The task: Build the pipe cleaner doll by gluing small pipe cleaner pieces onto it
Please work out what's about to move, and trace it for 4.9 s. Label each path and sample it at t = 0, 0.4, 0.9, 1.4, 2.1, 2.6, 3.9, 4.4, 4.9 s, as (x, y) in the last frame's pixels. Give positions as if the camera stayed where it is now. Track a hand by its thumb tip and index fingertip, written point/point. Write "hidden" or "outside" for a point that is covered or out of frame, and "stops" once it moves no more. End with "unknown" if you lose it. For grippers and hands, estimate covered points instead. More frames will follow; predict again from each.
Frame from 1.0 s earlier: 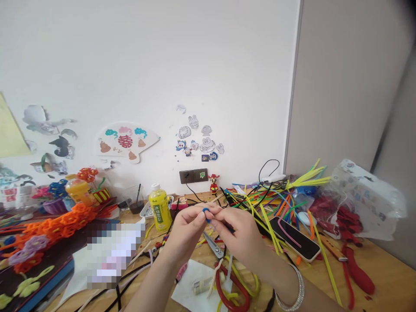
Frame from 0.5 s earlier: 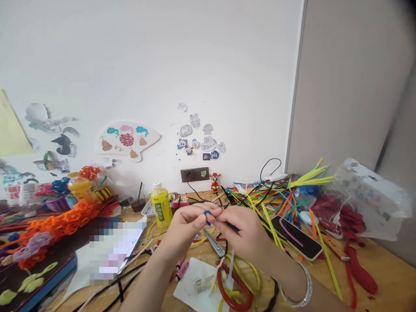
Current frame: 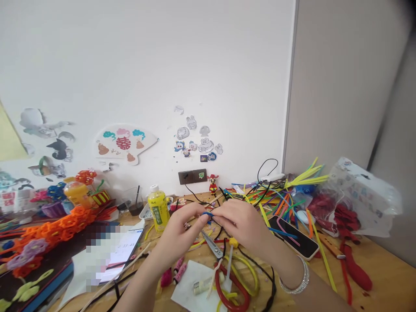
dark blue pipe cleaner: (212, 216) (206, 208) (201, 202) (228, 208) (186, 228) (160, 219) (173, 226) (179, 225) (181, 225)
yellow hot glue gun: (234, 243) (236, 241) (237, 239) (236, 236) (246, 243) stops
cream-colored lighter: (202, 285) (202, 285) (202, 285) (202, 285) (202, 285) (202, 285) (225, 252) stops
left hand: (209, 216)/(211, 222) (211, 235)/(208, 250) (197, 234)/(196, 249) (216, 247)/(216, 261) (207, 237)/(205, 252) (188, 227)/(189, 236) (194, 230)/(194, 246) (198, 232)/(198, 247) (200, 234)/(198, 249)
right hand: (215, 217)/(210, 219) (211, 224)/(214, 229) (243, 235)/(241, 234) (232, 234)/(226, 229) (223, 251)/(222, 265) (208, 305)/(205, 281) (225, 244)/(231, 258) (227, 246)/(235, 258) (224, 248)/(233, 262)

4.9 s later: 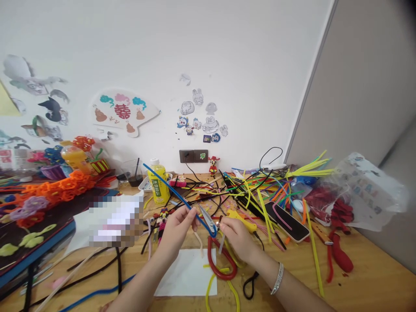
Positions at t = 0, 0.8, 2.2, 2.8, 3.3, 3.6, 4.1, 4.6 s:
dark blue pipe cleaner: (180, 198) (177, 197) (169, 193) (170, 191) (165, 189) (164, 189) (175, 190) (169, 190)
cream-colored lighter: (220, 224) (219, 228) (211, 233) (211, 233) stops
right hand: (220, 224)/(227, 236) (219, 226)/(226, 239) (211, 232)/(217, 247) (209, 228)/(215, 247) (211, 229)/(216, 247) (213, 225)/(220, 244) (214, 225)/(221, 241) (212, 229)/(220, 245)

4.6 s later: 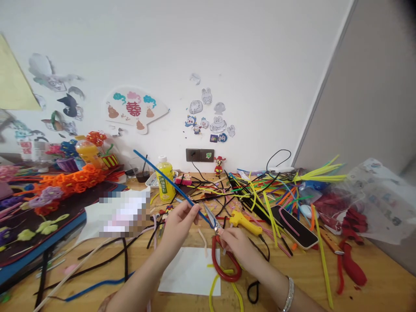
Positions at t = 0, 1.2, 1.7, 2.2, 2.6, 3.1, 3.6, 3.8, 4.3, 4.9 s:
dark blue pipe cleaner: (176, 187) (182, 193) (190, 202) (199, 211) (206, 217) (205, 219) (205, 215) (203, 207) (196, 201) (191, 197)
cream-colored lighter: (220, 231) (225, 225) (226, 227) (218, 228) (213, 229) stops
right hand: (217, 228)/(225, 246) (225, 219)/(227, 237) (226, 217)/(229, 234) (215, 239)/(207, 235) (224, 224)/(217, 223) (292, 202)/(287, 204) (299, 206)/(300, 204) (297, 207)/(299, 204) (296, 205)/(297, 203) (274, 206)/(272, 206)

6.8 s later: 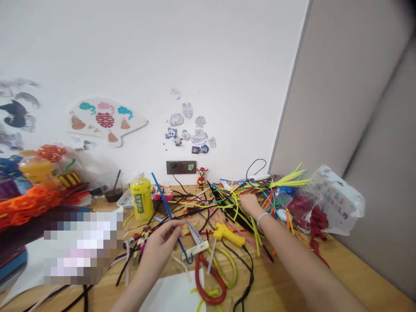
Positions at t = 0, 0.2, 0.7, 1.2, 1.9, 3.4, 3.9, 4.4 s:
dark blue pipe cleaner: (170, 217) (170, 217) (171, 218) (186, 229) (181, 226) (172, 225) (173, 226) (180, 231)
pale yellow pipe cleaner: hidden hidden (243, 185) (216, 215) (219, 217) hidden hidden hidden
light blue pipe cleaner: hidden hidden hidden hidden hidden hidden (300, 151) (267, 135)
left hand: (184, 226)/(184, 225) (183, 225)/(185, 225) (185, 227)/(186, 226) (197, 237)/(199, 238) (193, 231)/(191, 238) (182, 224)/(181, 227) (184, 225)/(183, 227) (189, 227)/(190, 233)
right hand: (238, 202)/(239, 197) (240, 197)/(241, 193) (257, 176)/(255, 172) (218, 207)/(226, 208) (226, 211)/(224, 215) (302, 169)/(304, 166) (312, 136)/(312, 138) (308, 117)/(309, 112)

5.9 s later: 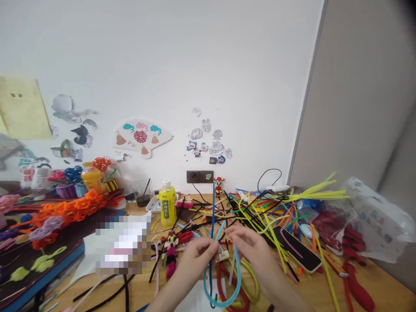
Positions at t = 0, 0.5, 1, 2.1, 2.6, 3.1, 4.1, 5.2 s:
dark blue pipe cleaner: (212, 243) (194, 236) (206, 239) (203, 228) (201, 227) (201, 232) (202, 244) (198, 232)
light blue pipe cleaner: (224, 304) (222, 245) (236, 197) (244, 229) (246, 229) (248, 235) (211, 244) (209, 230)
left hand: (222, 242)/(219, 260) (198, 220)/(203, 234) (200, 226)/(216, 238) (206, 235)/(205, 250) (208, 231)/(208, 244) unknown
right hand: (232, 237)/(229, 240) (255, 209)/(254, 210) (252, 202)/(248, 203) (208, 236)/(209, 239) (212, 233)/(211, 237) (210, 237)/(210, 243) (211, 249)/(211, 249) (209, 232)/(207, 235)

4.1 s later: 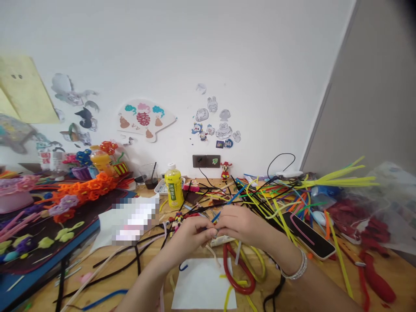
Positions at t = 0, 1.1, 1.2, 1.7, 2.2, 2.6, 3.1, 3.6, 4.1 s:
dark blue pipe cleaner: (207, 227) (203, 215) (203, 214) (204, 213) (211, 219) (205, 214) (205, 215) (204, 215) (208, 215)
light blue pipe cleaner: (216, 227) (214, 214) (214, 214) (216, 217) (224, 221) (224, 217) (217, 221) (214, 219) (220, 220)
left hand: (218, 229)/(212, 244) (215, 213)/(216, 215) (214, 213)/(215, 217) (214, 216)/(213, 224) (221, 223)/(216, 234) (214, 213)/(216, 222) (216, 219)/(211, 231) stops
right hand: (217, 233)/(217, 232) (214, 215)/(213, 218) (214, 215)/(213, 218) (218, 219)/(208, 215) (218, 226)/(217, 226) (215, 217)/(212, 219) (216, 223)/(217, 227) (215, 222)/(215, 227) (217, 222)/(210, 217)

